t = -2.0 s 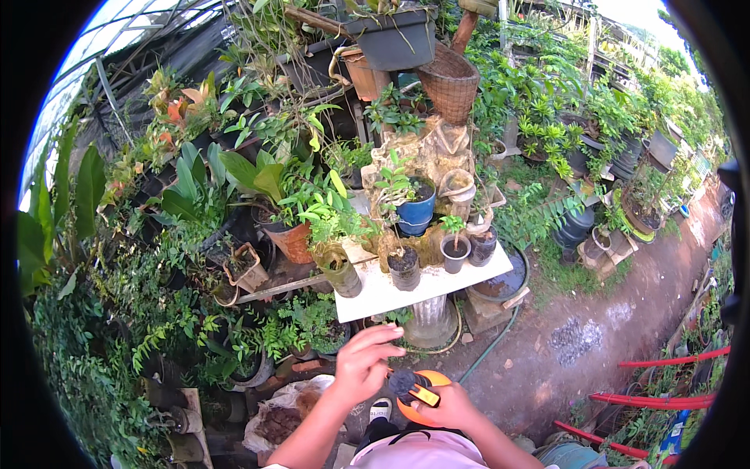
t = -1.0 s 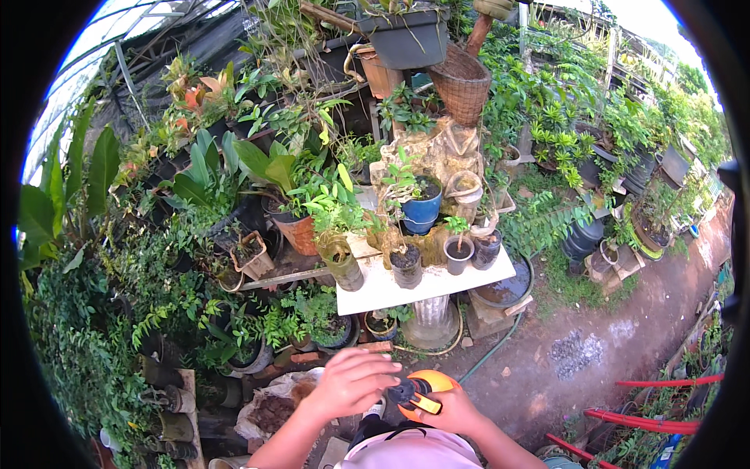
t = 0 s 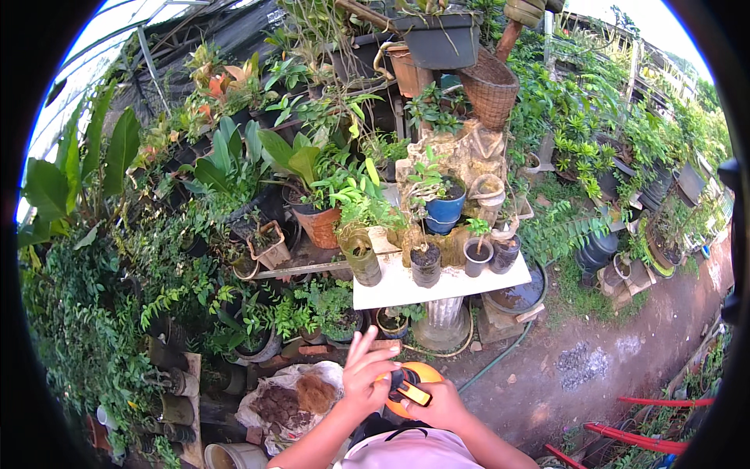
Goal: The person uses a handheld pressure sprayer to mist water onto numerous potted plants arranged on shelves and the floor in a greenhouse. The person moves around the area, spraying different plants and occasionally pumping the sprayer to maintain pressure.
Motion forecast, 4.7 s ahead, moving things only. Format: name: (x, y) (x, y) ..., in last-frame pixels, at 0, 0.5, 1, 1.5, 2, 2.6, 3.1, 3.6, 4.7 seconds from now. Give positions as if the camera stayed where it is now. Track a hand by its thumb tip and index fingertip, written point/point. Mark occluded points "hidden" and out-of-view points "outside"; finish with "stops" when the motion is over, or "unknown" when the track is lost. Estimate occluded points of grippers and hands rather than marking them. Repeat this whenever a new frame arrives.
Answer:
orange handheld pressure sprayer: (409, 387) (367, 356) (324, 307) (310, 287) (305, 272) (299, 264) (297, 260) (288, 270) (331, 315)
left hand: (391, 370)/(391, 365) (333, 331)/(346, 321) (314, 284)/(332, 291) (311, 267)/(322, 280) (305, 253)/(314, 265) (292, 245)/(304, 259) (288, 249)/(302, 261) (279, 250)/(292, 257) (323, 292)/(330, 295)
right hand: (403, 404)/(410, 396) (382, 370)/(380, 379) (322, 335)/(320, 335) (293, 315)/(296, 315) (281, 302)/(282, 298) (275, 298)/(277, 291) (270, 294)/(277, 290) (284, 291)/(287, 297) (345, 333)/(339, 342)

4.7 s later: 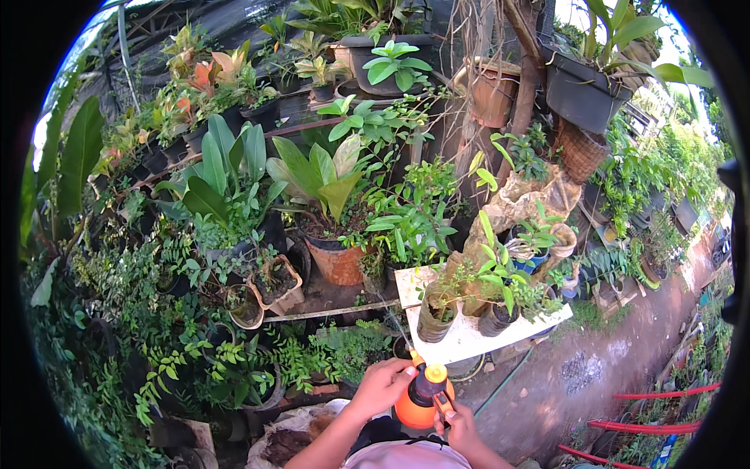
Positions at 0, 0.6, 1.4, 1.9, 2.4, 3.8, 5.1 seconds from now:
orange handheld pressure sprayer: (424, 394) (470, 434) (489, 453) (492, 458) (504, 460) (508, 455) (554, 433)
left hand: (411, 370)/(412, 369) (453, 427)/(450, 415) (496, 444)/(493, 427) (484, 441)/(488, 434) (472, 445)/(489, 435) (506, 449)/(523, 438) (556, 417)/(558, 402)
right hand: (449, 411)/(437, 420) (490, 445)/(479, 453) (500, 455)/(495, 462) (496, 457)/(492, 461) outside/(498, 458) (499, 460)/(504, 450) (558, 462)/(541, 458)

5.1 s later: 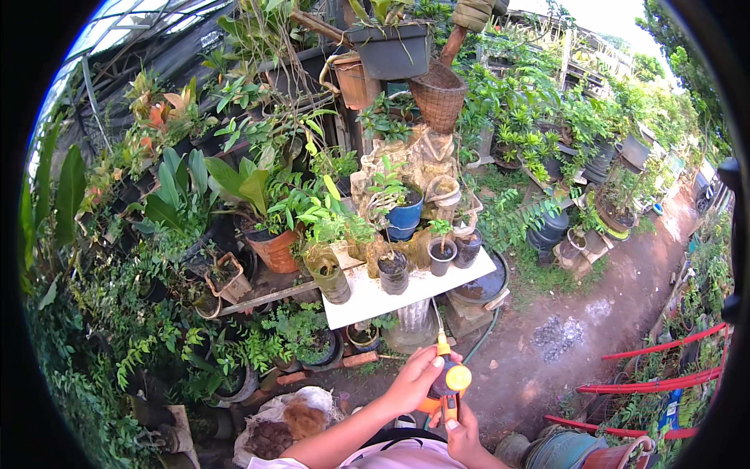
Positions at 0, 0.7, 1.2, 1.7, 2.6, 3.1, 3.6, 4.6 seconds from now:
orange handheld pressure sprayer: (443, 382) (421, 374) (389, 376) (393, 377) (402, 370) (403, 366) (397, 362) (388, 362)
left hand: (434, 361)/(447, 349) (413, 355)/(425, 355) (363, 336)/(367, 337) (362, 328)/(360, 329) (358, 292)/(357, 300) (385, 318)/(399, 323) (380, 318)/(389, 322) (374, 318)/(376, 327)
right hand: (452, 417)/(439, 413) (421, 417)/(412, 410) (403, 417)/(396, 410) (403, 417)/(397, 412) (409, 405)/(404, 401) (411, 400)/(404, 396) (406, 400)/(401, 398) (396, 397)/(391, 393)

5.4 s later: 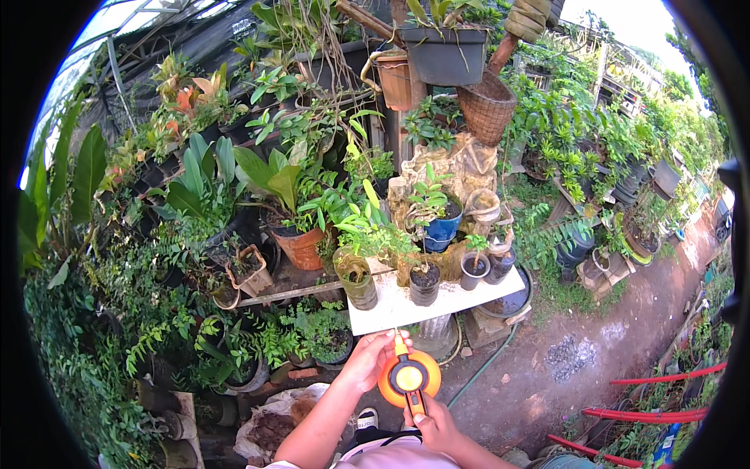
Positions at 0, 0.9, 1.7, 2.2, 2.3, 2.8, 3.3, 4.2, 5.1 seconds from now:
orange handheld pressure sprayer: (409, 376) (458, 384) (443, 386) (449, 381) (450, 381) (445, 379) (445, 382) (454, 389) (442, 389)
left hand: (391, 333)/(406, 335) (451, 339)/(459, 342) (431, 339)/(445, 344) (444, 333)/(455, 342) (440, 333)/(447, 340) (438, 334)/(449, 338) (441, 336)/(453, 345) (452, 341)/(465, 352) (430, 347)/(442, 354)
right hand: (415, 414)/(410, 406) (455, 423)/(450, 416) (447, 420)/(440, 417) (453, 414)/(445, 412) (452, 414)/(445, 410) (448, 414)/(442, 412) (446, 420)/(439, 412) (452, 424)/(446, 421) (449, 424)/(441, 416)

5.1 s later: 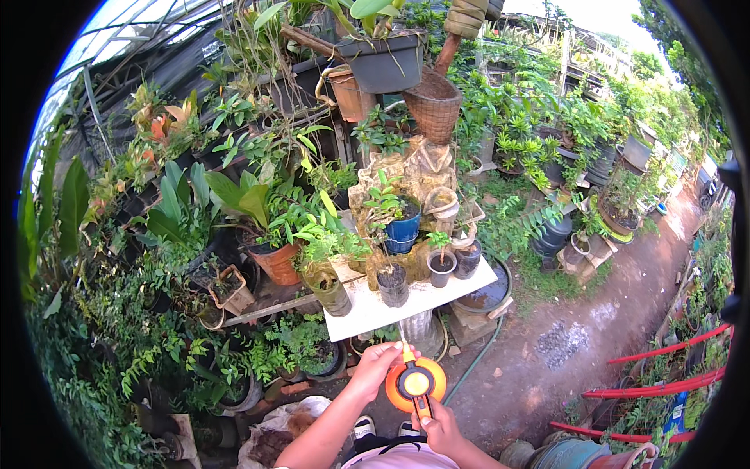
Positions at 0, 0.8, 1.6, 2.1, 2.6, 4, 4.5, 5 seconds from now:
orange handheld pressure sprayer: (415, 383) (442, 385) (427, 388) (415, 394) (401, 400) (387, 402) (398, 400) (342, 396)
left hand: (398, 344)/(413, 350) (448, 355)/(458, 358) (430, 393)/(428, 363) (413, 388)/(424, 375) (388, 373)/(402, 370) (375, 392)/(389, 379) (361, 395)/(377, 383) (292, 356)/(315, 357)
right hand: (425, 417)/(418, 411) (434, 417)/(428, 410) (436, 413)/(429, 411) (431, 410)/(423, 414) (398, 410)/(414, 403) (391, 411)/(408, 403) (391, 411)/(403, 397) (349, 409)/(371, 407)

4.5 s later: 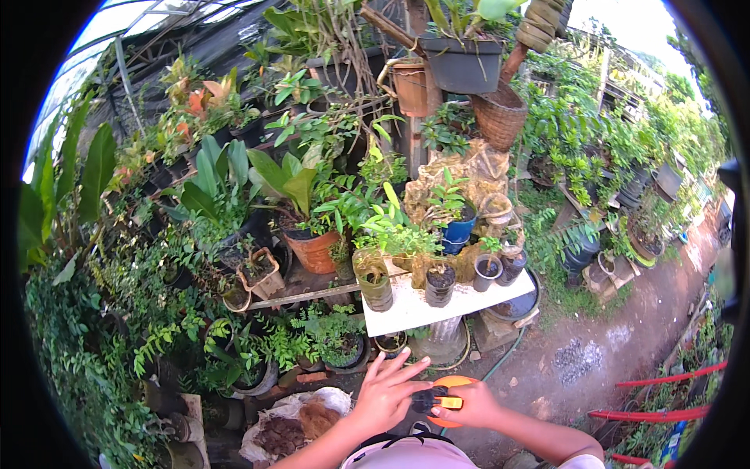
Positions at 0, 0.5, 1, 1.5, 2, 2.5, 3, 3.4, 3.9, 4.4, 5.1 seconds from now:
orange handheld pressure sprayer: (443, 401) (395, 396) (401, 396) (438, 415) (466, 404) (484, 400) (491, 394) (489, 394) (469, 397) (407, 384) (325, 328)
left hand: (409, 394)/(428, 383) (355, 354)/(384, 356) (387, 362)/(410, 366) (443, 396)/(463, 396) (471, 380)/(486, 378) (503, 384)/(516, 379) (504, 374)/(523, 365) (501, 367)/(518, 360) (476, 378)/(494, 367) (366, 357)/(380, 354) (314, 306)/(326, 313)
right hand: (433, 412)/(443, 398) (393, 408)/(413, 406) (398, 405)/(417, 409) (438, 412)/(451, 409) (467, 395)/(475, 390) (496, 392)/(497, 392) (499, 385)/(500, 384) (499, 382)/(500, 382) (472, 388)/(479, 389) (433, 395)/(425, 399) (335, 360)/(330, 351)

